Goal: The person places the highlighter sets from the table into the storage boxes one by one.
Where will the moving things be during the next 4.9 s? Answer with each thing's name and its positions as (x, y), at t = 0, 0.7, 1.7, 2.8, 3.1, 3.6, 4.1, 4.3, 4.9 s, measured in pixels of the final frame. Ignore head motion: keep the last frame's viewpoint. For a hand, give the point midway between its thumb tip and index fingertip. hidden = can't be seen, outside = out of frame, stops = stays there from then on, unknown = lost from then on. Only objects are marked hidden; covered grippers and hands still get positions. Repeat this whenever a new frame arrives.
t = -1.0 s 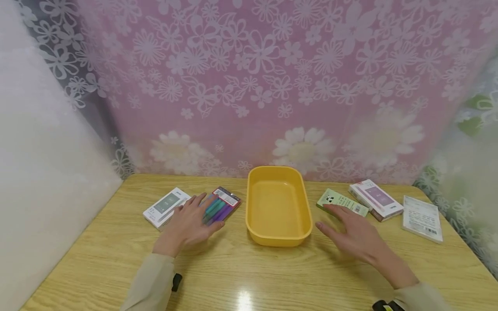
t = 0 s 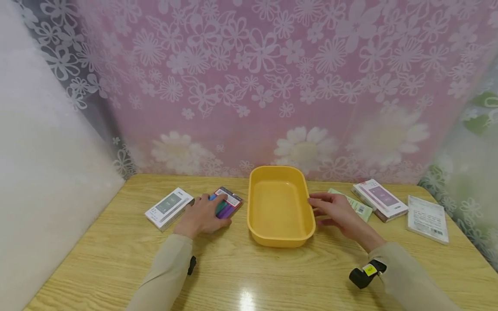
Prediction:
yellow plastic storage box: (280, 206) (283, 214) stops
clear pack of colorful highlighters: (220, 208) (221, 209) (232, 205) (265, 212) (271, 212) (279, 216) (284, 224) (283, 228) (284, 230)
left hand: (235, 206) (236, 207) (247, 209) (279, 217) (286, 218) (295, 223) (299, 229) (298, 232) (298, 235)

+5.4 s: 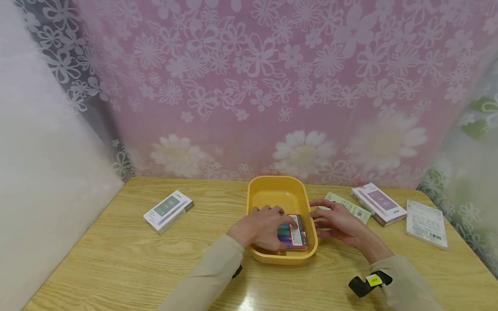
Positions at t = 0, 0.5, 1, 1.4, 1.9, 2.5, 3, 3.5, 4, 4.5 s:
left hand: (298, 236) (297, 218) (279, 211) (264, 209) (245, 206) (226, 203) (209, 201) (198, 201) (195, 205) (193, 205)

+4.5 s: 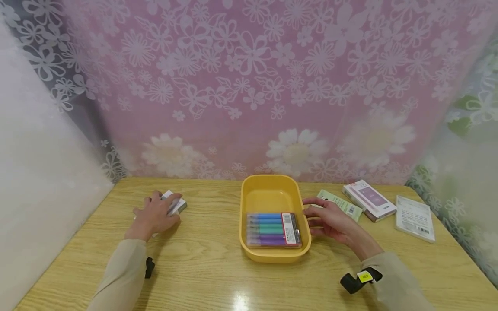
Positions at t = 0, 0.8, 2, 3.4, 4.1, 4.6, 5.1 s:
white box with gray-green panel: (165, 207) (174, 202) (191, 194) (220, 190) (236, 187) (247, 187) (257, 184)
left hand: (185, 205) (193, 199) (210, 193) (239, 193) (255, 192) (264, 191) (275, 189)

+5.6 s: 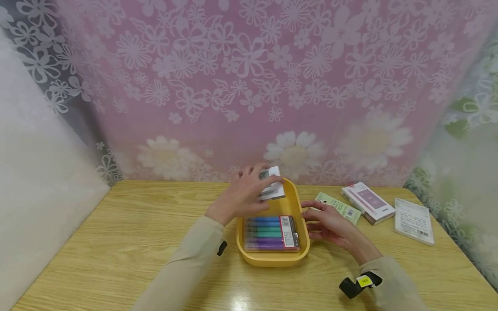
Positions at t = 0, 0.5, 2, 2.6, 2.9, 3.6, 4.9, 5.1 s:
white box with gray-green panel: (264, 185) (268, 189) (269, 204) stops
left hand: (281, 191) (286, 195) (285, 206) (280, 207) (271, 201) (251, 201) (245, 207) (245, 207)

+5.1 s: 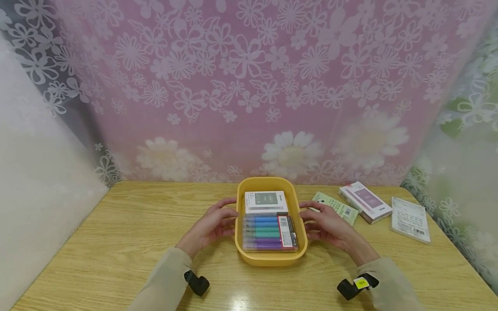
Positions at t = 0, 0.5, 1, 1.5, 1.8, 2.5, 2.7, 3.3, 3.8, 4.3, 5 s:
light green box with panda picture: (335, 207) (335, 207) (335, 207) (335, 207) (335, 207) (331, 210) (331, 210) (329, 211) (332, 201) (324, 200) (304, 198)
right hand: (302, 208) (304, 208) (306, 209) (317, 209) (327, 206) (327, 208) (327, 211) (327, 211) (331, 201) (324, 200) (304, 199)

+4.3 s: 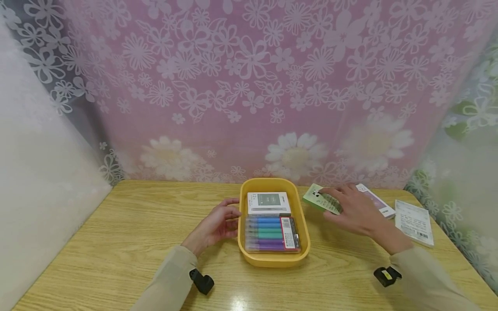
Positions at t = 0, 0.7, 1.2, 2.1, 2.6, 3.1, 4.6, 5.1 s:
light green box with panda picture: (328, 201) (308, 200) (291, 197) (274, 200) stops
right hand: (327, 202) (307, 201) (289, 199) (273, 204) (271, 206) (272, 205) (321, 194) (338, 197)

